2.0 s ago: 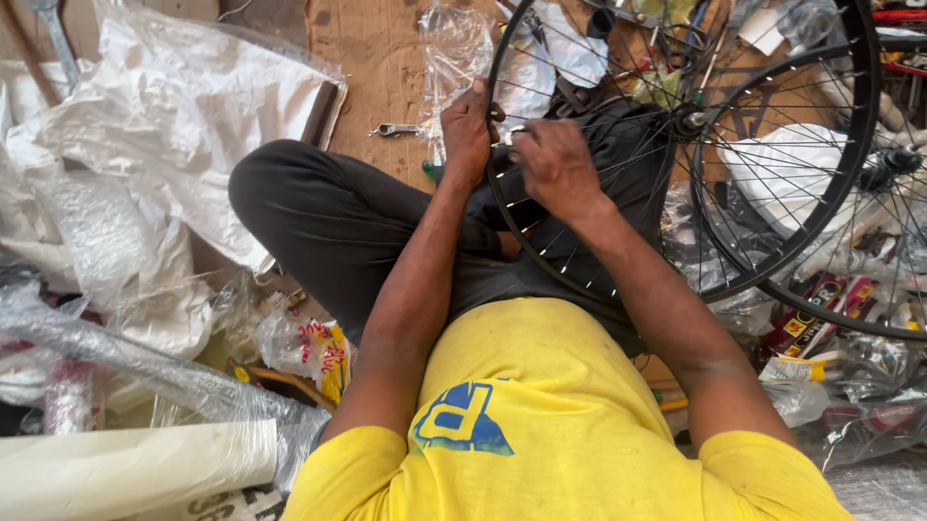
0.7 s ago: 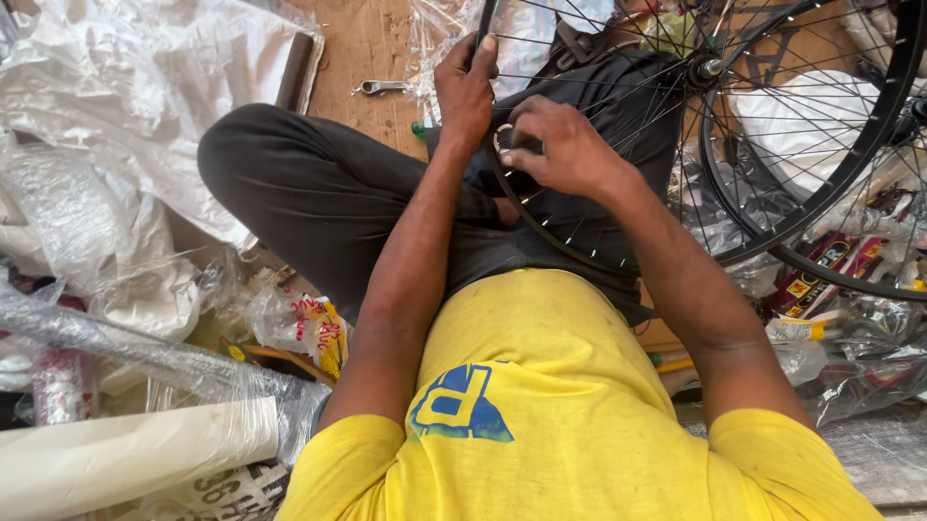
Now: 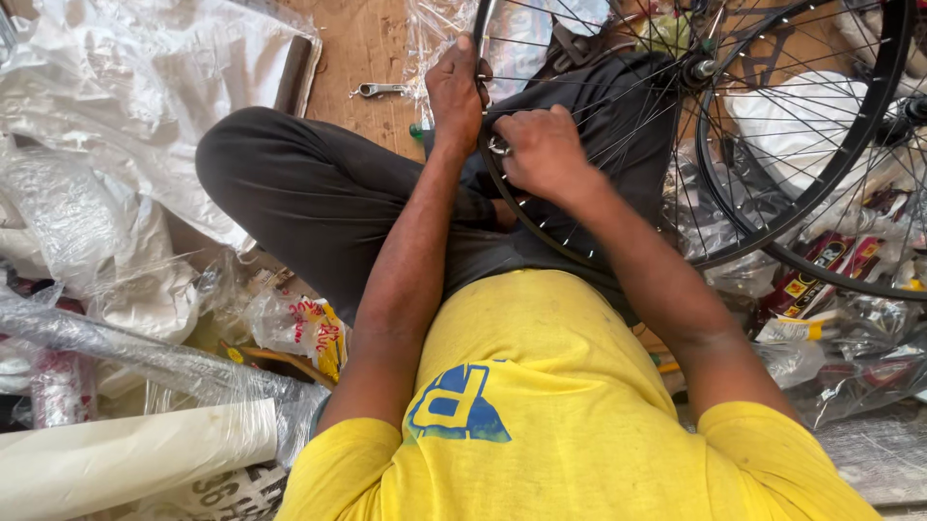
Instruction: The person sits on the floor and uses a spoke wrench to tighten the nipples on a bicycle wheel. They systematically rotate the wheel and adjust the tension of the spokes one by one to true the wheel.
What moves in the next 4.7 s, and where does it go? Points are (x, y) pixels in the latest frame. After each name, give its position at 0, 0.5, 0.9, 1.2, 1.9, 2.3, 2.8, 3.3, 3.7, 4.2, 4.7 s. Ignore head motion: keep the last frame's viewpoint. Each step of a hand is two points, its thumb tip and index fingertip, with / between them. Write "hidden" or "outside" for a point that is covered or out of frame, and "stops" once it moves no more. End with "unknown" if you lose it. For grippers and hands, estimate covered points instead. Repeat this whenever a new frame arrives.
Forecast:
small round metal spoke wrench: (500, 145) (498, 143) (516, 124) (516, 167) (511, 171) (509, 172) (503, 128) (501, 149) stops
left hand: (462, 42)/(486, 71) (463, 40)/(484, 73) (459, 39)/(481, 70) (463, 41)/(485, 70) (465, 42)/(483, 73) (464, 44)/(485, 65) (480, 49)/(486, 59) (500, 60)/(488, 49) (499, 60)/(485, 50) (493, 59)/(488, 55) (492, 53)/(491, 51)
right hand: (511, 156)/(504, 135) (511, 147)/(510, 138) (517, 147)/(522, 134) (523, 172)/(517, 162) (521, 191)/(508, 162) (515, 192)/(516, 178) (507, 132)/(505, 118) (514, 153)/(517, 142) (509, 164)/(508, 135) (507, 172)/(508, 138) (509, 171)/(508, 153)

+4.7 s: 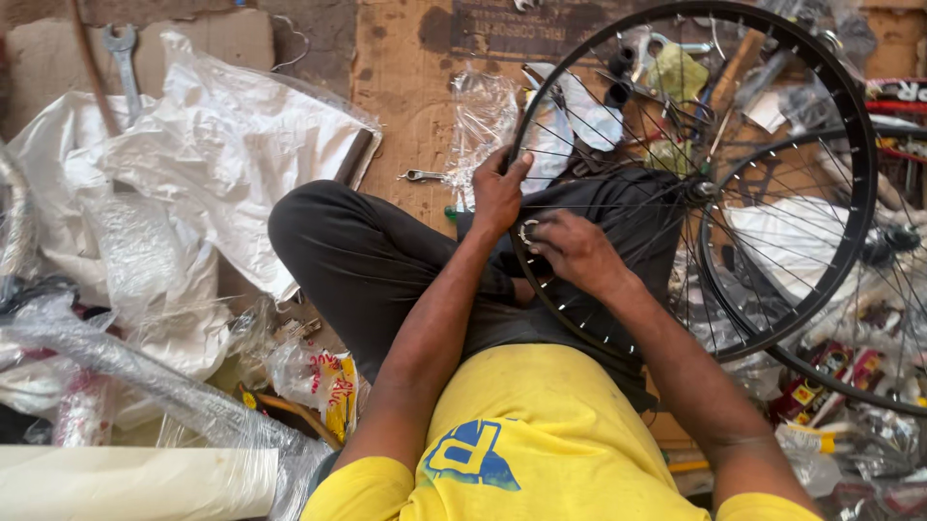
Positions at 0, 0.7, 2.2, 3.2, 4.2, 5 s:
left hand: (529, 155)/(527, 153) (527, 149)/(526, 155) (523, 154)/(525, 153) (503, 146)/(521, 165) (529, 147)/(519, 147) (536, 159)/(528, 149)
right hand: (535, 250)/(536, 235) (541, 254)/(547, 238) (532, 240)/(535, 213) (531, 229)/(546, 216) (531, 228)/(527, 214) (536, 253)/(534, 223)

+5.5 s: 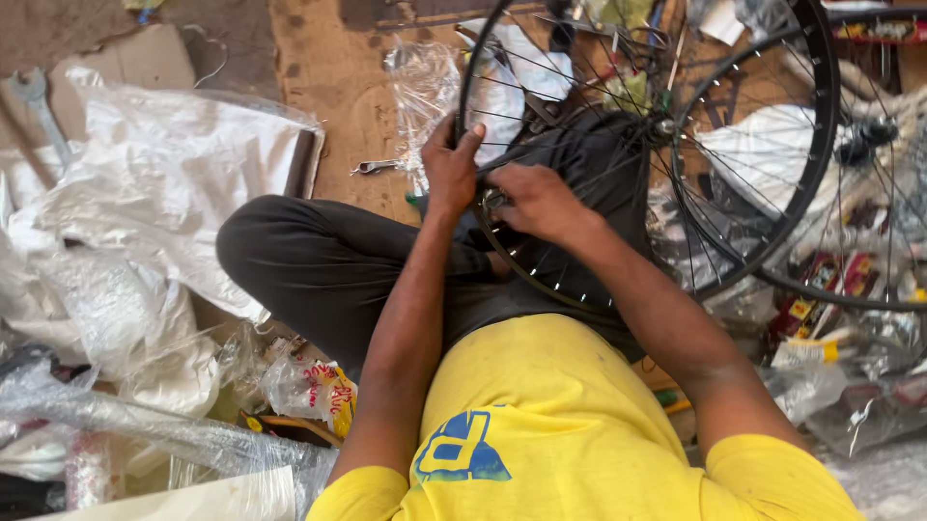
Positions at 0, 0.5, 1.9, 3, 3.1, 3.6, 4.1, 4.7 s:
small round metal spoke wrench: (494, 200) (487, 197) (509, 160) (485, 193) stops
left hand: (479, 128)/(471, 117) (474, 127)/(471, 120) (474, 133)/(471, 124) (453, 115)/(469, 126) (445, 114)/(469, 130) (446, 120)/(468, 140) (447, 123)/(467, 142) (457, 122)/(467, 125)
right hand: (498, 212)/(491, 183) (495, 216)/(494, 203) (523, 171)/(513, 166) (497, 190)/(494, 186) (496, 192)/(493, 183) (496, 189)/(495, 188) (498, 219)/(496, 209) (504, 199)/(498, 188)

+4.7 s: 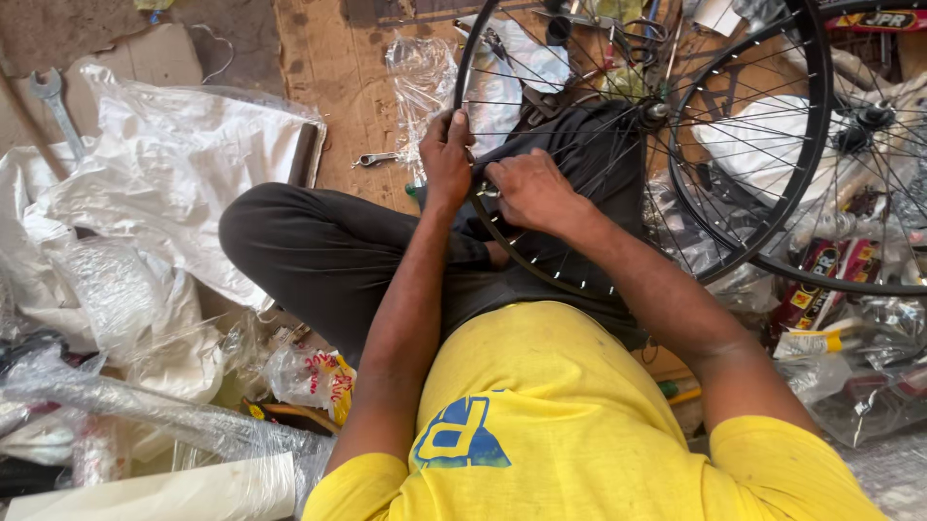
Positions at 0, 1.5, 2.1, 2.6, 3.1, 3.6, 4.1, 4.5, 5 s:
small round metal spoke wrench: (488, 188) (487, 192) (483, 189) (484, 189) (482, 191) (481, 191) (477, 167) (480, 186) (481, 177)
left hand: (457, 114)/(468, 117) (438, 115)/(464, 127) (438, 110)/(461, 134) (439, 112)/(461, 115) (440, 110)/(463, 133) (445, 112)/(461, 111) (453, 113)/(458, 107) (464, 113)/(462, 107) (464, 107)/(466, 108)
right hand: (505, 192)/(499, 181) (492, 208)/(487, 176) (490, 200)/(486, 171) (492, 198)/(480, 172) (492, 202)/(488, 184) (489, 216)/(488, 197) (487, 173)/(480, 160) (497, 184)/(485, 166) (499, 179)/(495, 167)

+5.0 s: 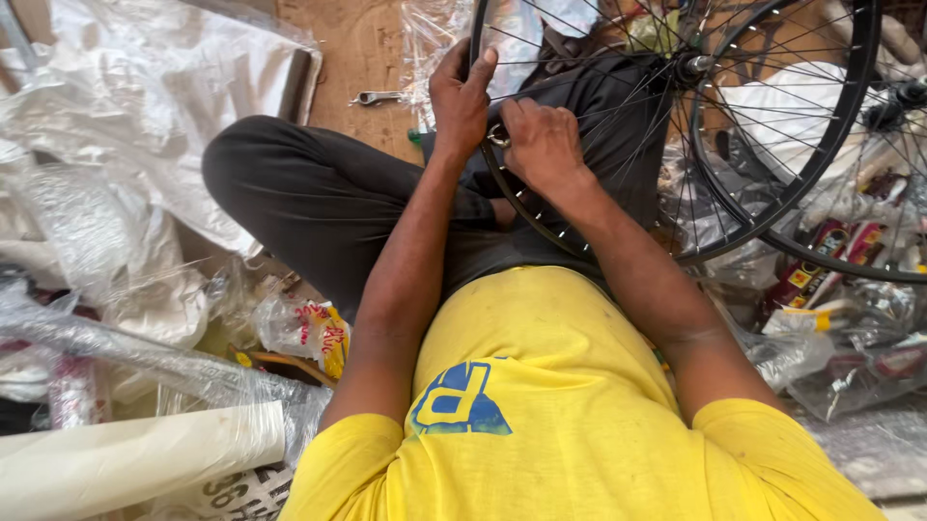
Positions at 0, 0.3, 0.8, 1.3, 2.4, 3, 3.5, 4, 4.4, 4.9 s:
small round metal spoke wrench: (498, 135) (502, 144) (499, 136) (501, 136) (516, 133) (500, 153) (511, 115) (490, 118) (502, 118) (499, 122)
left hand: (490, 54)/(490, 54) (491, 63)/(486, 56) (482, 55)/(487, 55) (463, 55)/(490, 69) (464, 52)/(483, 49) (480, 48)/(486, 45) (479, 49)/(484, 42) (464, 46)/(487, 69) (465, 47)/(486, 79) (464, 48)/(484, 79)
right hand: (518, 139)/(515, 125) (506, 166)/(502, 125) (503, 162)/(502, 147) (508, 166)/(509, 144) (515, 152)/(524, 126) (508, 173)/(508, 158) (524, 125)/(515, 108) (509, 123)/(508, 108) (503, 145)/(505, 101) (503, 144)/(506, 113)

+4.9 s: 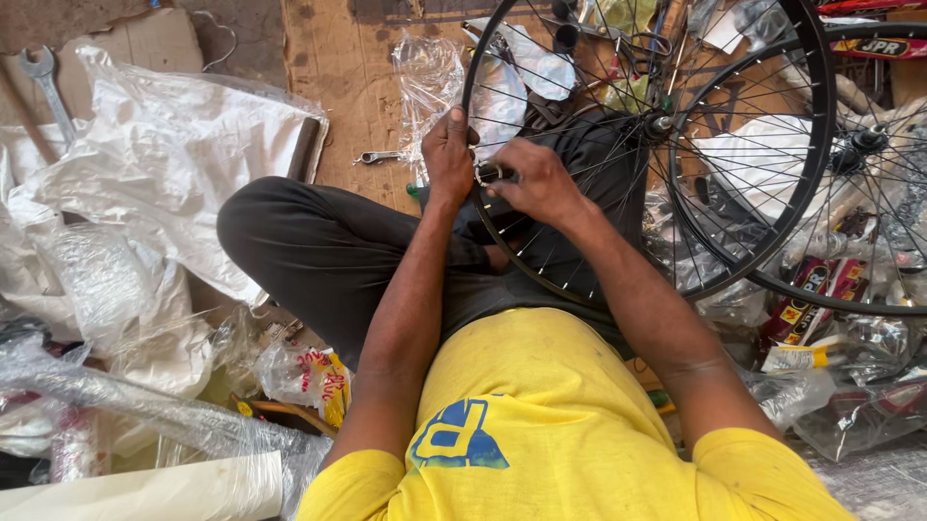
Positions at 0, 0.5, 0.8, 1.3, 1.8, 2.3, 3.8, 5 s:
small round metal spoke wrench: (488, 172) (486, 175) (489, 178) (488, 179) (486, 178) (499, 171) (493, 170) (486, 153)
left hand: (455, 109)/(473, 135) (458, 113)/(476, 137) (458, 112)/(473, 137) (458, 114)/(473, 128) (465, 114)/(476, 120) (470, 107)/(477, 115) (473, 113)/(480, 114) (474, 115)/(478, 112)
right hand: (493, 192)/(494, 164) (494, 195)/(494, 171) (493, 201)/(489, 166) (494, 195)/(493, 170) (497, 183)/(498, 172) (502, 186)/(504, 172) (500, 197)/(500, 183) (500, 187)/(497, 175)

